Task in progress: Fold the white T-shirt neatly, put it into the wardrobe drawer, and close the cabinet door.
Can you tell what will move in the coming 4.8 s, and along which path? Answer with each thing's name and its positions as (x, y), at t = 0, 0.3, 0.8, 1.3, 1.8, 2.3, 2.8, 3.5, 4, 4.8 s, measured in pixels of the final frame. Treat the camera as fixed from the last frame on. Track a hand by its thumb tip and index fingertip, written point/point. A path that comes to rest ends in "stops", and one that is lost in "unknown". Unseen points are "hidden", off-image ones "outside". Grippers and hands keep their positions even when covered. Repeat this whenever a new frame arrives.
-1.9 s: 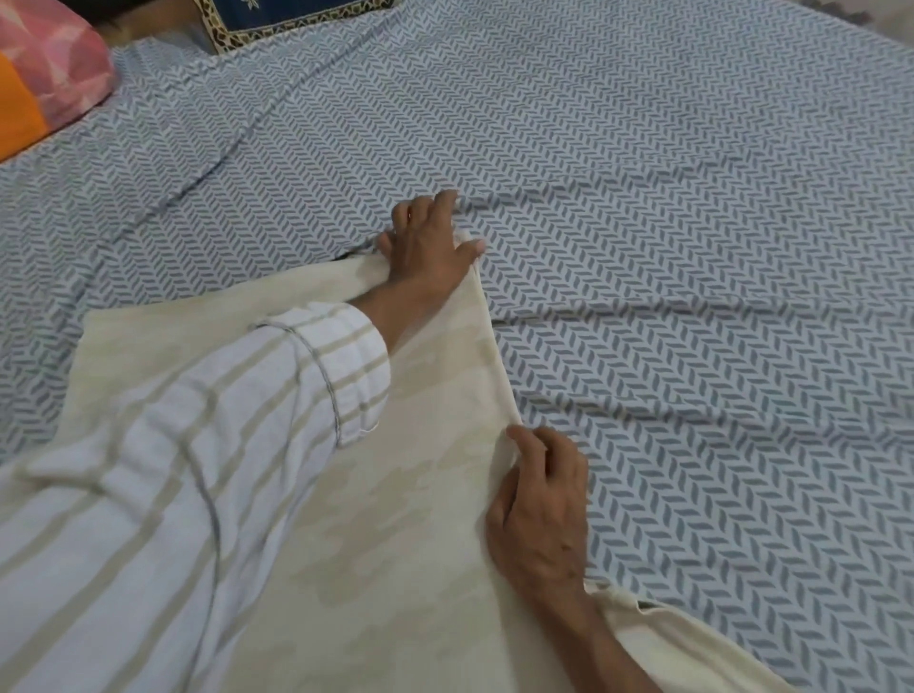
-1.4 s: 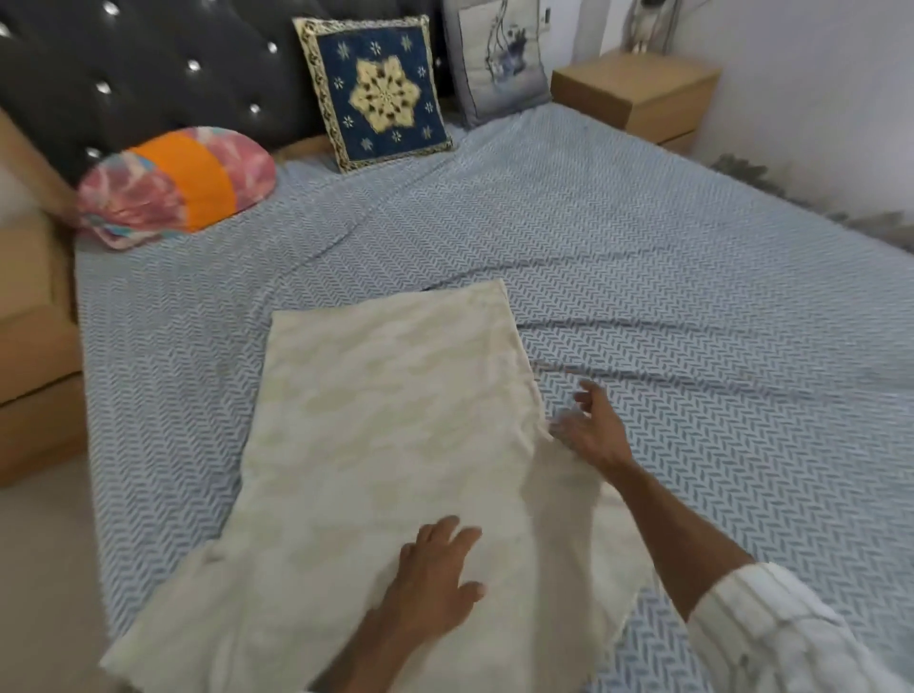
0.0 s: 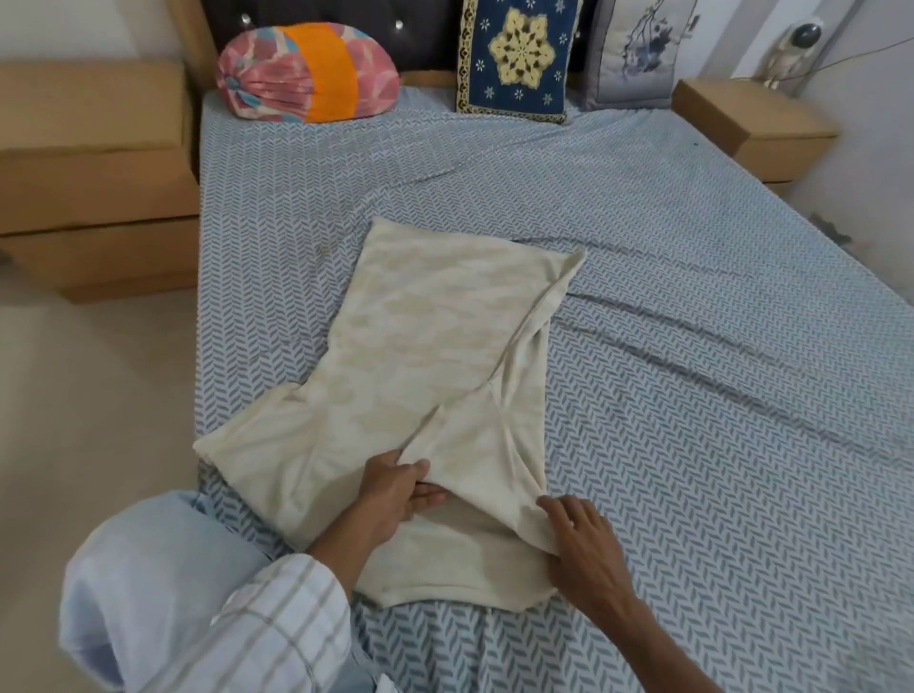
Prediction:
white T-shirt: (421, 393) (423, 388) (437, 373) (424, 367) (422, 373) (423, 372) (421, 390) (416, 406) (402, 413) (406, 398)
left hand: (428, 467)/(427, 458) (426, 469)/(411, 460) (457, 391)/(484, 393) (491, 387)/(476, 388) (471, 400)/(459, 407) (464, 408)/(456, 406) (428, 443)/(422, 449) (392, 492)/(382, 473) (332, 497)/(324, 485) (296, 530)/(251, 527)
right hand: (552, 565)/(541, 511) (536, 561)/(533, 532) (532, 315)/(532, 314) (563, 267)/(572, 272) (484, 260)/(490, 257) (480, 404)/(490, 376) (485, 538)/(464, 515) (537, 607)/(508, 552) (464, 573)/(456, 523) (203, 451)/(224, 427)

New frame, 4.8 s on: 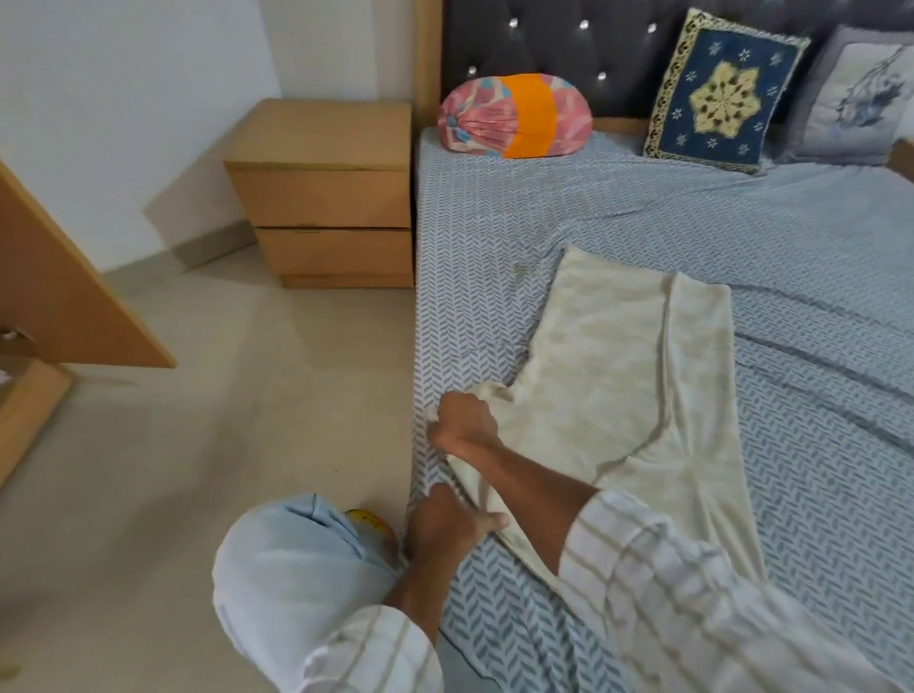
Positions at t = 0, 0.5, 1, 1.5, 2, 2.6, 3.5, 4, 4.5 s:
white T-shirt: (628, 414) (650, 439) (664, 440) (670, 444) (668, 441) (646, 429) (656, 431) (659, 423) (652, 414)
left hand: (514, 516)/(454, 505) (521, 525)/(538, 483) (532, 529)/(548, 477) (533, 575)/(557, 556) (600, 511)/(589, 508) (614, 435)/(601, 445) stops
right hand: (431, 424)/(444, 408) (649, 522)/(659, 517) (673, 479)/(678, 480) (688, 521)/(693, 523) (698, 491)/(711, 474) (597, 301)/(597, 297) (670, 286)/(684, 289) (623, 268)/(631, 256) (647, 266)/(655, 259)

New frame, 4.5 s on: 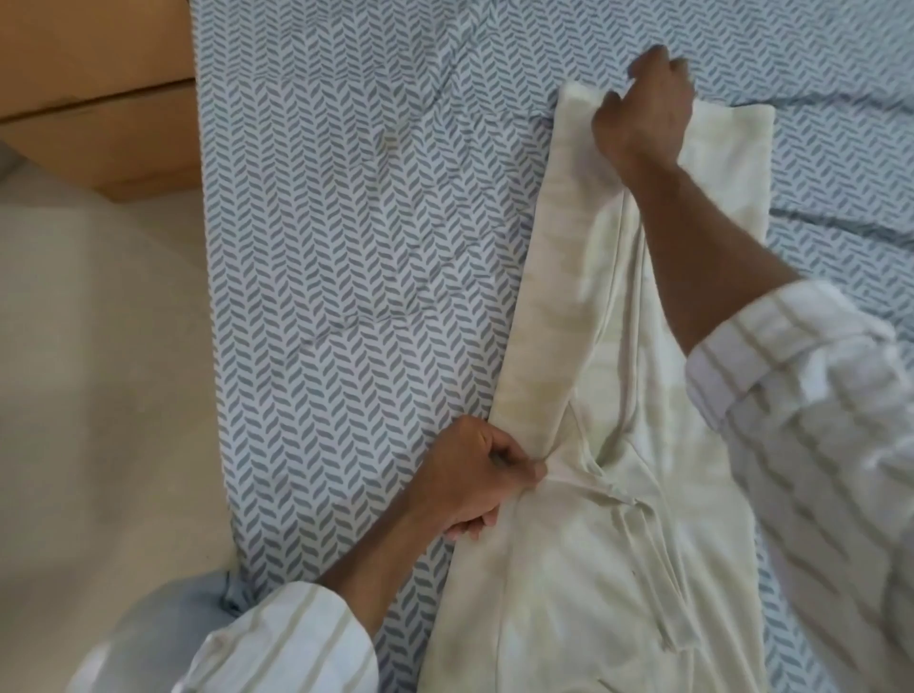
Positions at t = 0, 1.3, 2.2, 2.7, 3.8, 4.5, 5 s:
white T-shirt: (614, 414) (613, 488) (632, 536) (634, 538) (615, 339) (664, 286) (635, 375)
left hand: (547, 462)/(528, 485) (494, 532)/(454, 535) outside/(425, 680) (470, 670)/(422, 651) (607, 104)/(570, 125) (596, 171)/(581, 137) (518, 339)/(534, 318)
right hand: (623, 98)/(641, 77) (633, 461)/(642, 465) (665, 620)/(699, 547) (702, 559)/(731, 535) (731, 127)/(735, 136) (814, 185)/(819, 162) (775, 343)/(737, 348)

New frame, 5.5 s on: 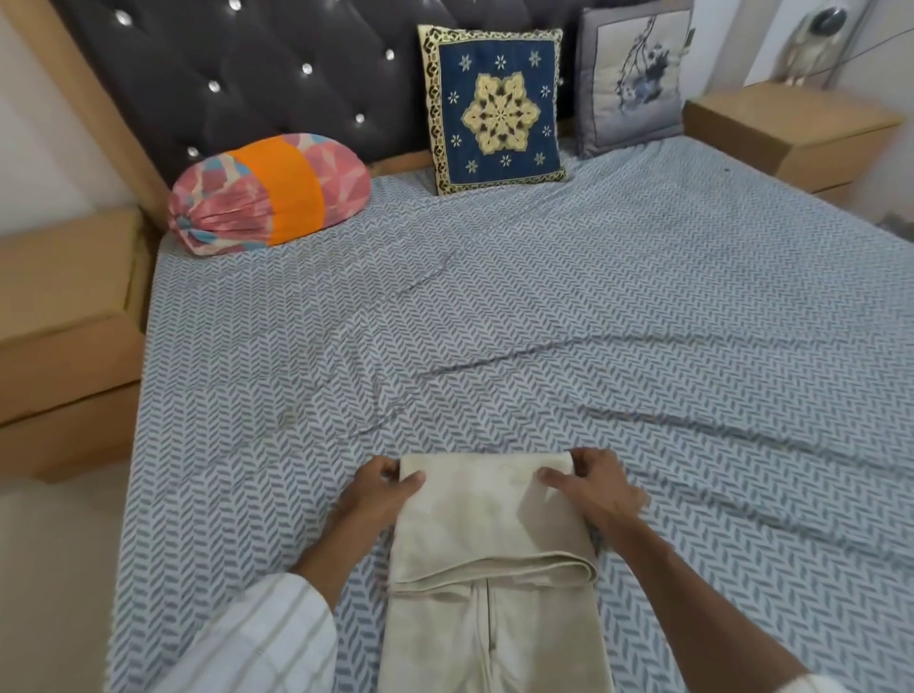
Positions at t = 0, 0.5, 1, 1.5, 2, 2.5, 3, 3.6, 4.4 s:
white T-shirt: (493, 579) (492, 589) outside outside outside outside outside outside outside
left hand: (426, 476)/(405, 483) (430, 483)/(412, 472) (403, 576)/(388, 552) outside outside outside outside outside outside
right hand: (534, 471)/(558, 473) (555, 467)/(568, 486) (573, 535)/(598, 545) outside outside outside outside outside outside

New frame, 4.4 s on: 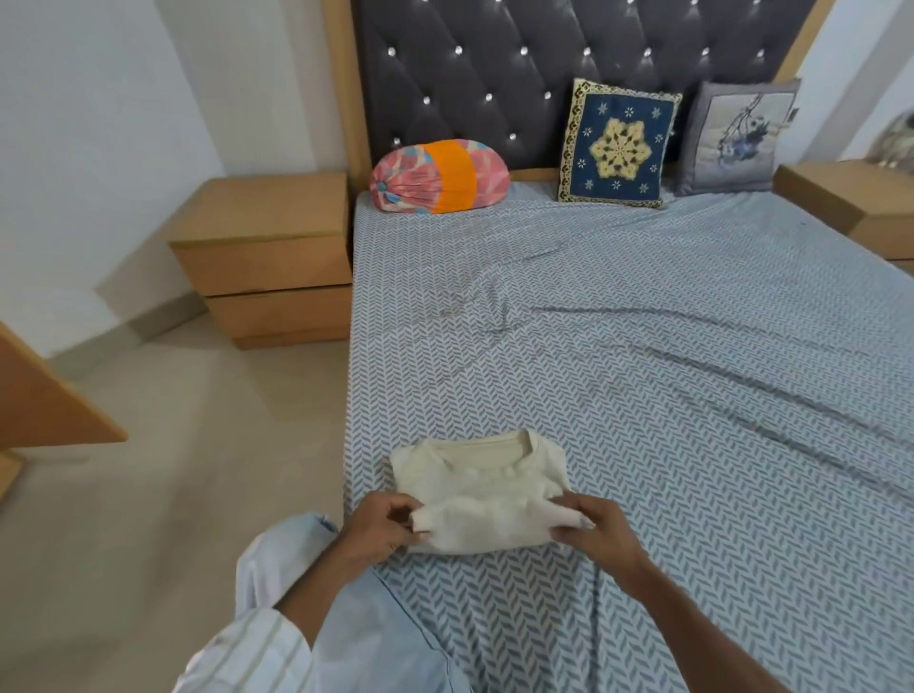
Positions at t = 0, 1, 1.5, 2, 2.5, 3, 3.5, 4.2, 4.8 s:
white T-shirt: (481, 493) (492, 533) (493, 534) (496, 529) (458, 508) (263, 514) (173, 464) outside outside
left hand: (424, 547)/(430, 525) (430, 509)/(398, 492) (442, 503)/(428, 497) (450, 501)/(438, 483) (405, 485)/(394, 443) (167, 527)/(166, 480) (83, 462)/(85, 432) outside outside
right hand: (550, 542)/(551, 525) (541, 500)/(573, 482) (527, 504)/(538, 495) (532, 505)/(531, 491) (510, 475)/(499, 454) (322, 452)/(317, 425) (223, 410)/(226, 400) outside outside

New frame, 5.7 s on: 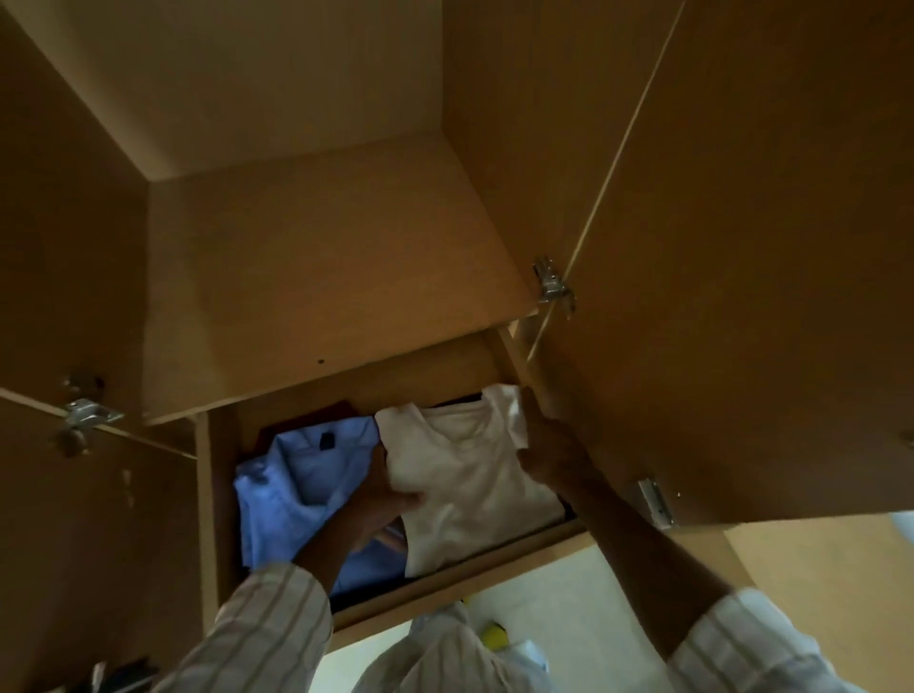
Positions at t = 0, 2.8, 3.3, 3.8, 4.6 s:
white T-shirt: (464, 479) (464, 459) (450, 391) stops
left hand: (430, 499)/(394, 452) (427, 613)/(429, 571) unknown
right hand: (519, 449)/(527, 385) (431, 500)/(447, 447) (410, 405)/(421, 366) (410, 401)/(421, 361) (430, 389)/(442, 381)

